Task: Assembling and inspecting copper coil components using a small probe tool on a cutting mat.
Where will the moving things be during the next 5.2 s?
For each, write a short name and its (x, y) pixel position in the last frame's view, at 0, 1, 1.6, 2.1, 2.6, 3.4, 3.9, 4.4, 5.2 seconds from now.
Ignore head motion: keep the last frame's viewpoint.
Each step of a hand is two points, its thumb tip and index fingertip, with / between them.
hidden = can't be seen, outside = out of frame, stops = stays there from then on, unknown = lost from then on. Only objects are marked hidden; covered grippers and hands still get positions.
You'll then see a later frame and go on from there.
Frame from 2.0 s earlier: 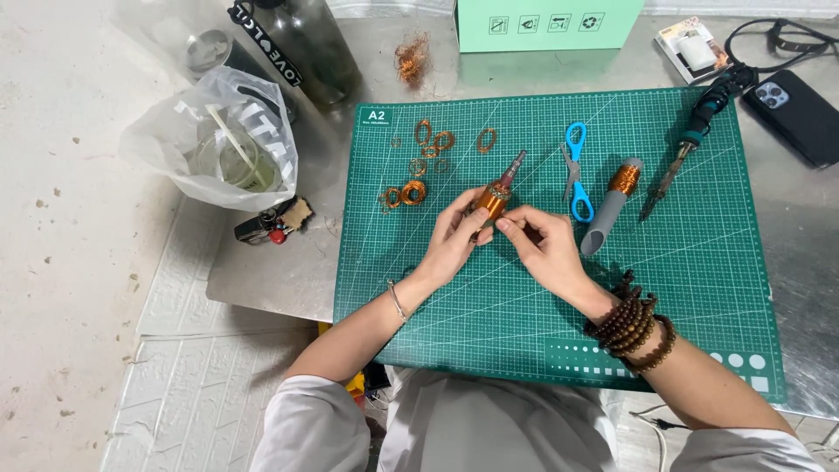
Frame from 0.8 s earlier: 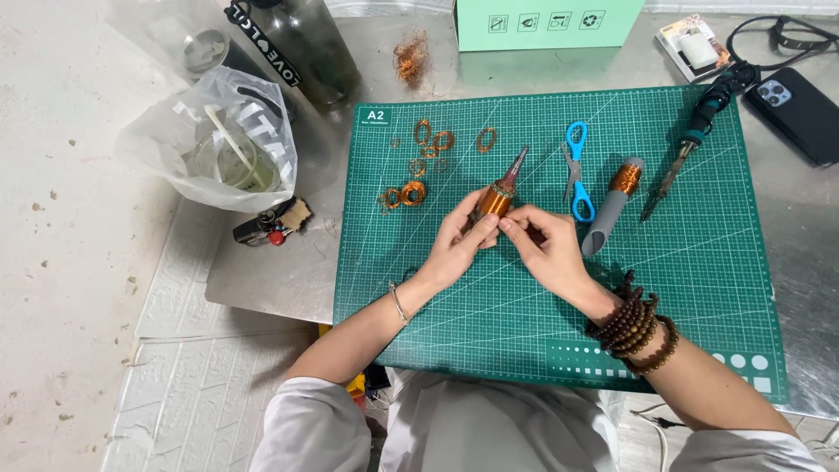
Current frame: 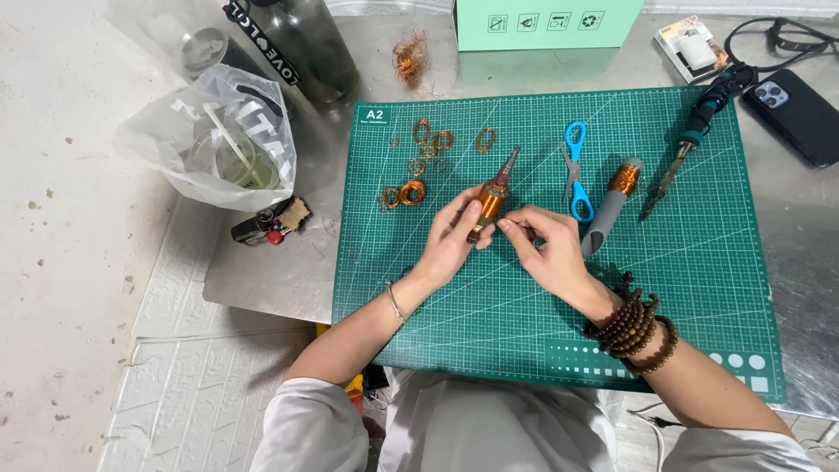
copper-wound coil with pointed tip: (492, 201) (496, 200) (495, 200) (497, 202) (497, 198) (471, 182) (470, 182) (474, 187) (500, 203)
left hand: (478, 206)/(495, 186) (489, 214)/(501, 188) (492, 222)/(498, 193) (493, 220)/(503, 191) (486, 211)/(504, 185) (459, 195)/(475, 169) (461, 196)/(475, 169) (469, 204)/(477, 173) (497, 226)/(496, 185)
right hand: (506, 219)/(500, 228) (508, 219)/(500, 226) (507, 220)/(500, 226) (508, 221)/(499, 228) (512, 217)/(504, 226) (524, 213)/(515, 212) (532, 210)/(523, 206) (536, 211)/(528, 212) (510, 230)/(502, 225)

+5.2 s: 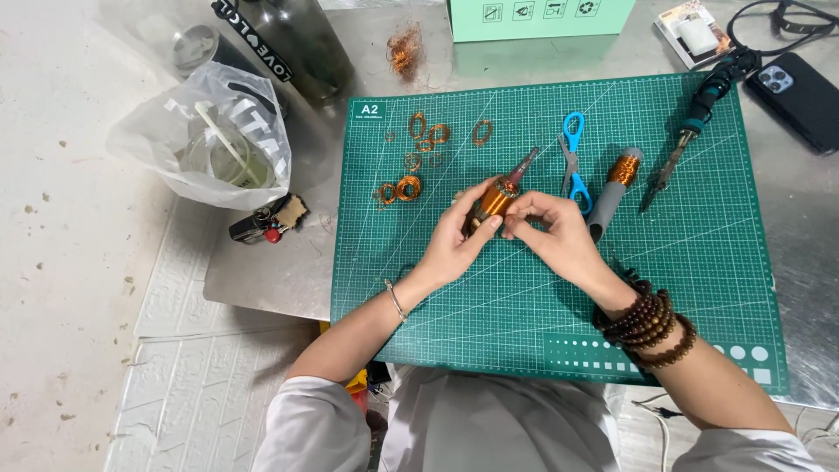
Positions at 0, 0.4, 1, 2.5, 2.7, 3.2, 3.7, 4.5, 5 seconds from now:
left hand: (495, 219)/(493, 178) (493, 221)/(495, 183) (483, 210)/(494, 177) (482, 207)/(496, 181) (490, 215)/(496, 185) (485, 208)/(495, 182) (492, 215)/(498, 188) stops
right hand: (508, 224)/(500, 219) (519, 221)/(515, 221) (522, 218)/(517, 217) (503, 219)/(493, 221) (502, 218)/(492, 220) (504, 217)/(494, 220) stops

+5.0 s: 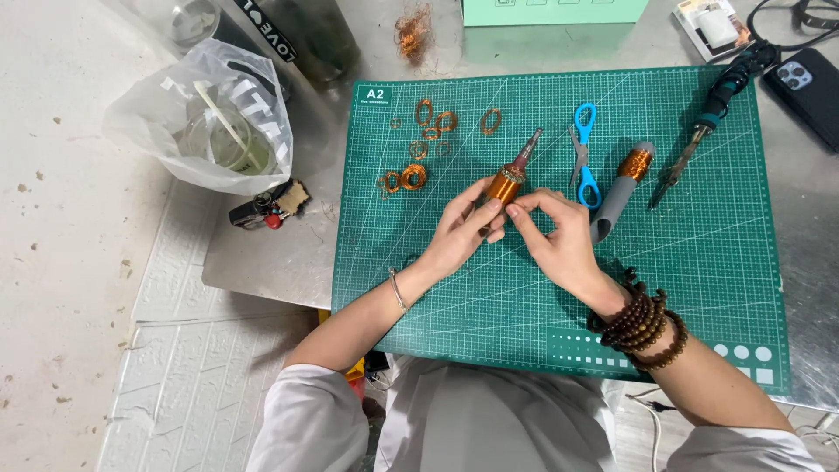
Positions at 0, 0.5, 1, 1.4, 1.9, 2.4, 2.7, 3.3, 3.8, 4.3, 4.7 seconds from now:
copper-wound coil with pointed tip: (505, 185) (505, 186) (502, 183) (504, 186) (506, 190) (507, 191) (507, 189) (507, 193) (507, 190) (518, 204) (519, 207)
left hand: (499, 205)/(512, 178) (488, 199)/(511, 177) (486, 198)/(506, 171) (488, 200)/(508, 175) (501, 211)/(515, 185) (501, 203)/(507, 168) (501, 206)/(504, 170) (502, 214)/(510, 176) (501, 211)/(508, 173) (510, 226)/(517, 195) (505, 230)/(517, 200)
right hand: (512, 206)/(508, 210) (514, 205)/(510, 209) (517, 205)/(512, 210) (513, 208)/(506, 215) (512, 211)/(505, 216) (510, 211)/(506, 214) (511, 211)/(507, 212) (530, 213)/(514, 214) (523, 218)/(517, 212) (520, 234)/(521, 245) (522, 237)/(527, 248)

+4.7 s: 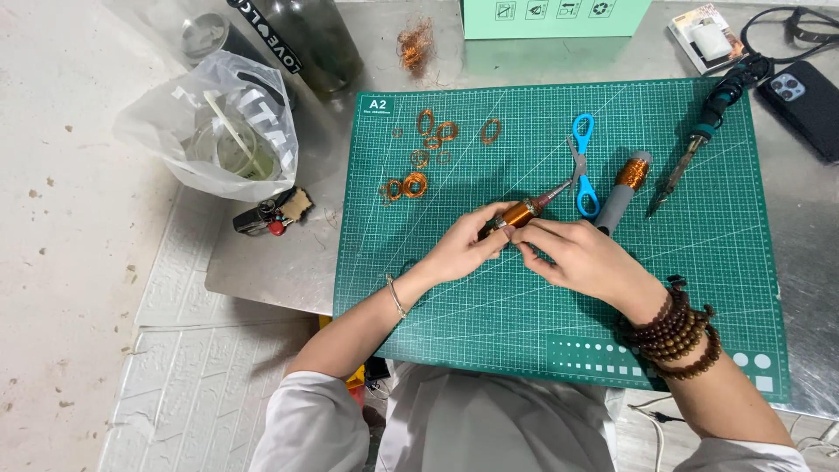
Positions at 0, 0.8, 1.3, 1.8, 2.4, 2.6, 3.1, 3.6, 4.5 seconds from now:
copper-wound coil with pointed tip: (519, 214) (520, 214) (519, 217) (518, 230) (519, 230) (518, 230) (517, 225) (515, 229) (514, 232)
left hand: (505, 236)/(517, 207) (506, 237)/(522, 210) (504, 239)/(522, 215) (504, 246)/(521, 230) (504, 247)/(520, 232) (504, 246)/(519, 230) (499, 240)/(514, 224) (501, 242)/(515, 228) (502, 244)/(514, 231)
right hand: (522, 243)/(527, 253) (520, 245)/(527, 260) (520, 242)/(528, 258) (523, 257)/(534, 270) (519, 259)/(530, 271) (525, 252)/(533, 266) (517, 249)/(531, 267) (519, 248)/(524, 260) (513, 256)/(521, 264)

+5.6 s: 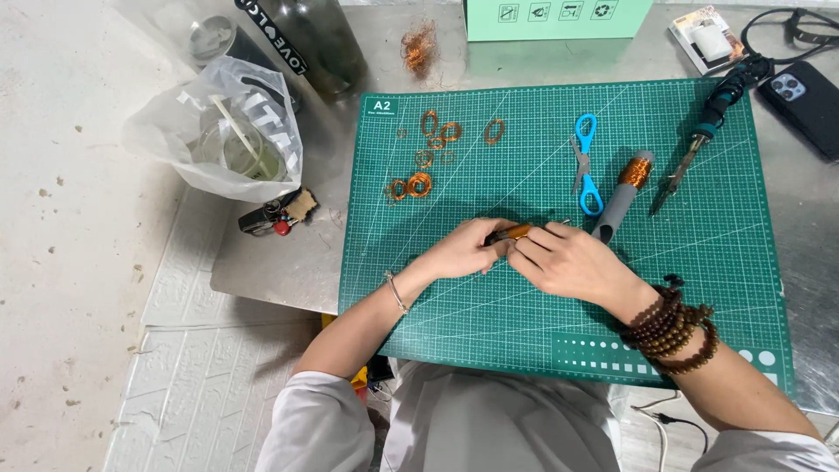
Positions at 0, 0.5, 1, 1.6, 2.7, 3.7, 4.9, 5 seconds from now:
copper-wound coil with pointed tip: (518, 232) (487, 180) (486, 176) (485, 176) (508, 194) stops
left hand: (508, 243)/(518, 232) (482, 202)/(478, 174) (481, 199)/(480, 168) (476, 196)/(477, 166) (500, 217)/(501, 182) (506, 217)/(503, 180) (493, 204)/(513, 183) (494, 204)/(513, 184)
right hand: (518, 251)/(530, 261) (541, 228)/(541, 233) (548, 224)/(532, 210) (553, 225)/(538, 219) (540, 222)/(536, 229) (518, 224)/(512, 215) (536, 214)/(529, 212) (534, 215)/(527, 214)

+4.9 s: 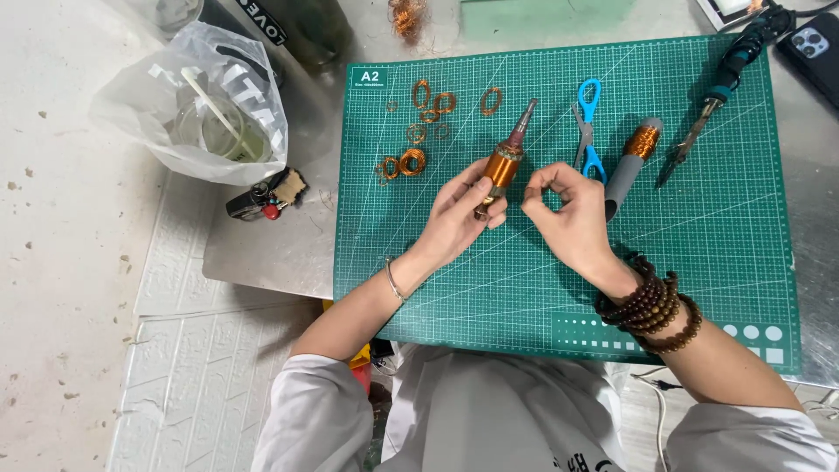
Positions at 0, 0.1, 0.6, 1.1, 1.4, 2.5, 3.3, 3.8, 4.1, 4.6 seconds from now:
left hand: (489, 183)/(510, 159) (489, 182)/(510, 160) (490, 184)/(512, 153) (493, 190)/(512, 165) (492, 182)/(515, 159) (492, 184)/(511, 157) (500, 196)/(510, 163) (496, 186)/(509, 154) (494, 187)/(508, 158) (502, 200)/(512, 168)
right hand: (534, 192)/(527, 190) (532, 193)/(525, 192) (528, 193)/(523, 190) (528, 196)/(521, 193) (522, 196)/(517, 194) (517, 191)/(513, 188) (518, 196)/(514, 194) (512, 198)/(508, 197) (516, 199)/(513, 199) (525, 197)/(520, 200)

